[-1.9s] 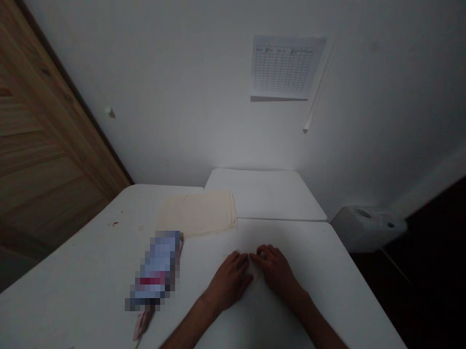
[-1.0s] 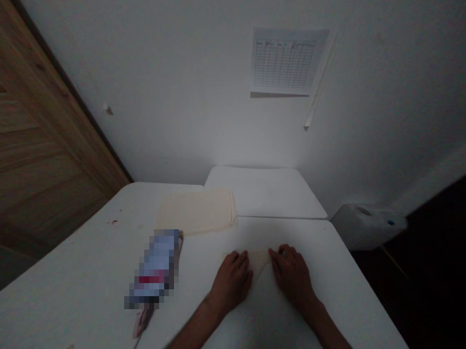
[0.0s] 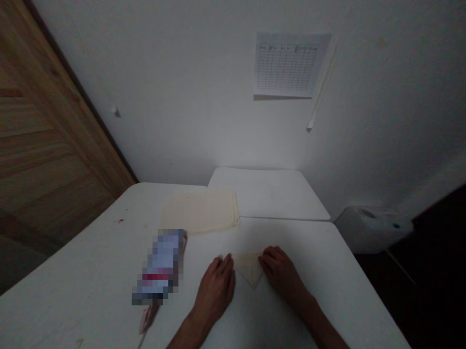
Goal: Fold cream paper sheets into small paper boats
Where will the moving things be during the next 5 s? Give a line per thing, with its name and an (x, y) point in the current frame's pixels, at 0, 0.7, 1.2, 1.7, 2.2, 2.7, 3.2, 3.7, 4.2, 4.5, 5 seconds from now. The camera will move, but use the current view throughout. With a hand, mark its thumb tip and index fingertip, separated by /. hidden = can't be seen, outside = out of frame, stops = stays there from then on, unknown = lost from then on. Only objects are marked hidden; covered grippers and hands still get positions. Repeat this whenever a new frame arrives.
folded cream paper sheet: (250, 267) (251, 266) (252, 266) (253, 265) (255, 244) (256, 257) (254, 255) (253, 257) (249, 253) (248, 253) (246, 259)
left hand: (232, 273)/(237, 261) (233, 269)/(235, 266) (231, 261)/(234, 252) (232, 258)/(232, 261) (234, 254)/(239, 254) (233, 273)/(241, 269) (241, 275)/(249, 263) (238, 262)/(240, 268) (236, 263)/(238, 255) (239, 262)/(241, 267) (234, 270)/(244, 267)
right hand: (263, 261)/(259, 263) (265, 260)/(259, 253) (262, 260)/(262, 251) (266, 254)/(266, 254) (278, 250)/(273, 249) (278, 268)/(272, 261) (268, 272)/(257, 261) (263, 258)/(266, 263) (255, 262)/(246, 258) stops

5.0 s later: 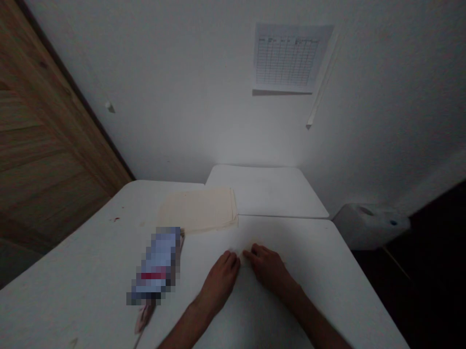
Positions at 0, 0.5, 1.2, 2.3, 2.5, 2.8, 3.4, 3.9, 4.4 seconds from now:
folded cream paper sheet: (245, 257) (246, 252) (242, 261) (241, 261) (241, 261) (238, 262) (239, 261) (245, 259) (255, 261)
left hand: (232, 268)/(242, 265) (231, 275)/(241, 273) (219, 289)/(236, 275) (223, 284)/(241, 265) (224, 284)/(242, 265) (220, 294)/(237, 273) (223, 291)/(236, 276) (223, 291)/(234, 277) (239, 255)/(247, 252)
right hand: (253, 260)/(244, 255) (251, 263)/(239, 257) (248, 263)/(240, 258) (243, 263)/(239, 258) (244, 263)/(239, 258) (244, 263)/(240, 258) (243, 265)/(240, 257) (253, 260)/(250, 249) (272, 255)/(269, 247)

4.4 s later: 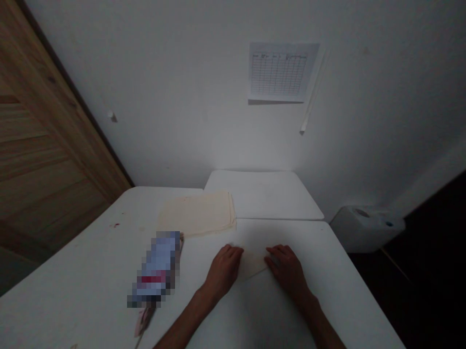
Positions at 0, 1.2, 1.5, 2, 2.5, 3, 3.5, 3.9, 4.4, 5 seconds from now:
folded cream paper sheet: (252, 264) (261, 263) (261, 264) (262, 265) (262, 266) (261, 266) (263, 266) (263, 266) (249, 268) (250, 265)
left hand: (236, 258)/(244, 255) (253, 259)/(257, 261) (254, 259)/(260, 256) (257, 264)/(263, 262) (256, 264)/(262, 263) (256, 265)/(261, 263) (256, 265)/(260, 263) (257, 264)/(261, 263) (240, 282)/(236, 268) (235, 284)/(234, 286)
right hand: (268, 257)/(266, 250) (271, 258)/(268, 249) (271, 258)/(267, 255) (275, 264)/(268, 267) (273, 267)/(265, 266) (272, 268)/(264, 261) (278, 269)/(272, 263) (277, 269)/(271, 263) (274, 268)/(273, 267) (273, 270)/(270, 265)

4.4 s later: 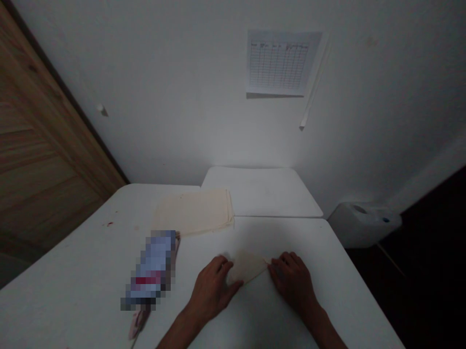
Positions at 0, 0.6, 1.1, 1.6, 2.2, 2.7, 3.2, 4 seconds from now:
folded cream paper sheet: (248, 267) (249, 264) (249, 260) (251, 251) (252, 253) (253, 255) (254, 249) (252, 257)
left hand: (239, 281)/(235, 266) (234, 282)/(232, 285) (231, 271)/(233, 270) (234, 254)/(234, 245) (239, 254)/(244, 242) (241, 248)/(246, 242) (236, 249)/(230, 237) (241, 248)/(246, 242)
right hand: (273, 266)/(272, 265) (273, 268)/(269, 263) (270, 263)/(267, 259) (271, 256)/(268, 256) (268, 263)/(263, 261) (267, 264)/(262, 263) (277, 255)/(274, 253) (262, 260)/(262, 251)

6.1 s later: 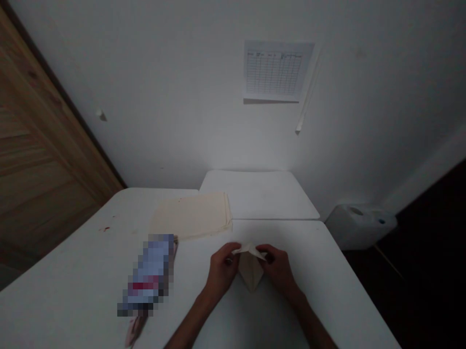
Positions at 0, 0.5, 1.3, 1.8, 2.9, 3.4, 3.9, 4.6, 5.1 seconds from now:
folded cream paper sheet: (251, 266) (248, 258) (249, 261) (250, 269) (251, 278) (250, 284) (249, 285) (249, 273) (250, 274)
left hand: (238, 254)/(242, 248) (236, 252)/(240, 249) (232, 258)/(242, 259) (237, 258)/(245, 262) (245, 258)/(247, 261) (247, 261)/(248, 268) (246, 260)/(249, 267) (243, 255)/(246, 257) (243, 261)/(249, 263)
right hand: (258, 257)/(255, 250) (262, 255)/(260, 250) (268, 258)/(260, 255) (262, 251)/(260, 245) (257, 254)/(259, 247) (253, 258)/(255, 250) (254, 254)/(256, 251) (257, 257)/(252, 255) (259, 259)/(253, 258)

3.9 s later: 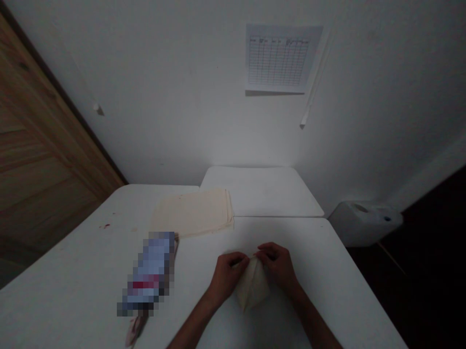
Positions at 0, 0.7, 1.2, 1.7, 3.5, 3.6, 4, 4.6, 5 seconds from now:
folded cream paper sheet: (252, 284) (251, 271) (253, 272) (254, 273) (253, 264) stops
left hand: (249, 259)/(251, 266) (245, 253)/(248, 255) (246, 259)/(251, 262) (244, 276)/(252, 270) (249, 286)/(253, 284) unknown
right hand: (257, 253)/(258, 250) (260, 256)/(254, 253) (262, 257)/(256, 256) (263, 263)/(256, 254) (267, 280)/(261, 269) (267, 278)/(261, 270) (267, 273)/(262, 272) (271, 268)/(264, 265) (273, 271)/(264, 267)

